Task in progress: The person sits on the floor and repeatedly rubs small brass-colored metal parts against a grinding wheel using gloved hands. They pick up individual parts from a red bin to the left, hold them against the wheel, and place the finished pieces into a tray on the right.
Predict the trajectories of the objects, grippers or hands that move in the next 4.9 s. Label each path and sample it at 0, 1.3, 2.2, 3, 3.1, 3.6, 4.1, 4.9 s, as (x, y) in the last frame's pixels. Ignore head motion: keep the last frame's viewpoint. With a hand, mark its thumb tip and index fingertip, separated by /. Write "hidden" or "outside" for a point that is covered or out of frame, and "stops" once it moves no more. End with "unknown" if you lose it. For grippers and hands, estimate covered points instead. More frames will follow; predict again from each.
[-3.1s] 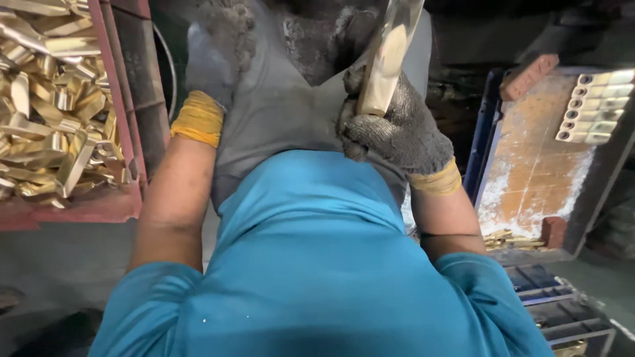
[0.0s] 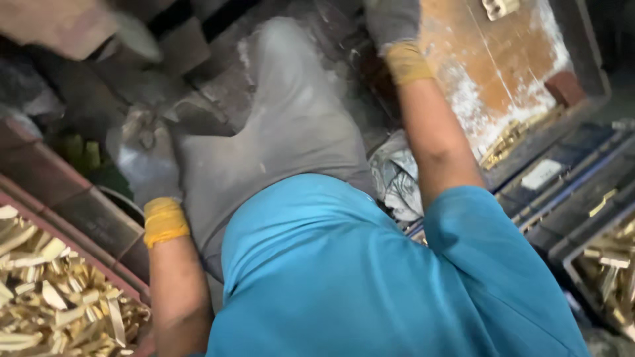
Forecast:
brass lever handle: hidden hidden hidden hidden (31, 299) (171, 177) (180, 101) (183, 106)
left hand: (160, 129)/(147, 116) (143, 160)/(137, 144) (99, 286)/(84, 293) (46, 314)/(40, 317) (42, 304)/(32, 311) (196, 190)/(164, 162) (193, 122)/(178, 109) (193, 113)/(183, 108)

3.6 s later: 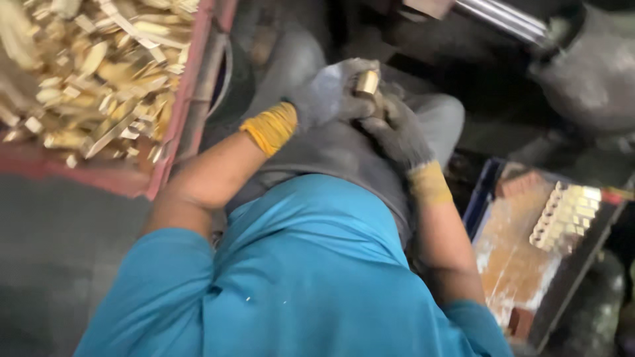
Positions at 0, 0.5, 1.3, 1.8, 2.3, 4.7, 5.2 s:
brass lever handle: (367, 85) (392, 55) (390, 59) (388, 68) (401, 72) (394, 88) (387, 79)
left hand: (365, 109)/(371, 73) (396, 75)/(391, 57) (395, 70)/(383, 59) (402, 67)/(383, 67) (413, 67)/(399, 70) unknown
right hand: (365, 118)/(369, 93) (383, 82)/(393, 67) (378, 75)/(384, 63) (372, 93)/(373, 80) (369, 91)/(377, 82) (377, 96)/(378, 88) (382, 81)/(391, 75)

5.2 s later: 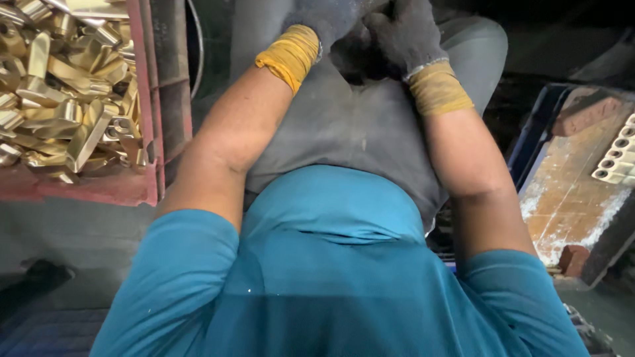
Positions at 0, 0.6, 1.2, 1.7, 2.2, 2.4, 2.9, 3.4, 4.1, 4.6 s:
brass lever handle: (382, 10) outside outside (389, 8) outside outside outside outside outside outside
left hand: (352, 6)/(354, 5) (358, 12)/outside outside outside outside outside outside outside outside outside
right hand: (374, 16)/(385, 5) (367, 14)/(382, 1) (352, 27)/outside (355, 39)/(360, 20) (346, 41)/(349, 22) (313, 30)/(315, 15) (315, 24)/(327, 20) (312, 25)/(317, 21) (329, 26)/(318, 17) outside

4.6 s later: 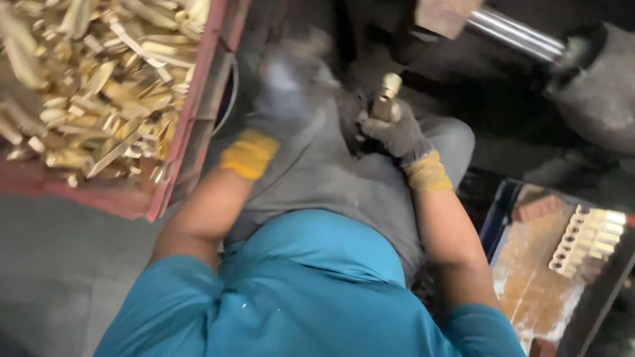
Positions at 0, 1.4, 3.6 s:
brass lever handle: (385, 99) (407, 104) (406, 120)
left hand: (333, 104)/(324, 75) (403, 89)/(399, 83) (386, 108)/(382, 97)
right hand: (366, 125)/(367, 120) (389, 117)/(389, 101) (401, 105)/(398, 102)

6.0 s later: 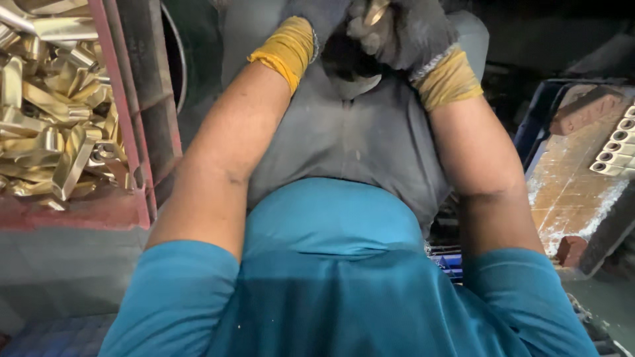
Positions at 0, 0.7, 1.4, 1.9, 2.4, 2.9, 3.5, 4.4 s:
brass lever handle: (376, 12) (389, 4) (365, 11) (368, 4) (372, 28) (376, 4) (384, 16) (375, 27)
left hand: (359, 23)/(352, 3) (394, 32)/(371, 10) outside outside/(343, 2) (353, 3)/(344, 3) (354, 5)/(347, 5) (353, 10)/(349, 7) (349, 10)/(349, 9)
right hand: (370, 20)/(369, 11) (366, 42)/(373, 14) (339, 46)/(342, 39) (349, 25)/(350, 31) (360, 44)/(363, 44) (353, 22)/(370, 10) (371, 42)/(359, 32) (362, 59)/(358, 40)

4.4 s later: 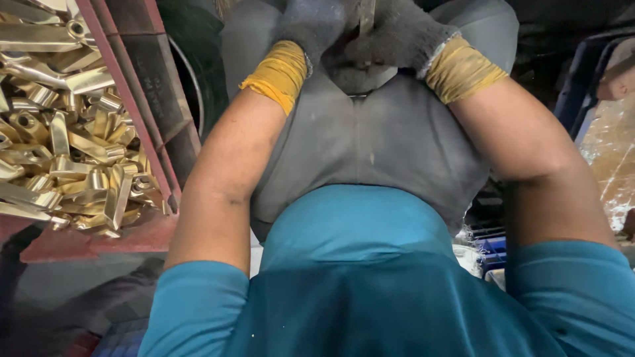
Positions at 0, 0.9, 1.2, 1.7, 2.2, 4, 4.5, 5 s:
brass lever handle: (366, 20) (396, 23) (431, 45) (469, 119) (491, 110) (368, 3) (369, 27) (407, 70)
left hand: (340, 9)/(341, 7) (356, 22)/(360, 10) (381, 79)/(393, 57) (411, 145)/(427, 107) (443, 147)/(466, 99) (342, 2)/outside (340, 4)/outside (378, 86)/(377, 61)
right hand: (354, 56)/(348, 38) (370, 40)/(368, 40) (379, 84)/(375, 60) (363, 128)/(354, 97) (354, 151)/(343, 127) (361, 56)/(344, 32) (363, 47)/(354, 26) (389, 140)/(368, 119)

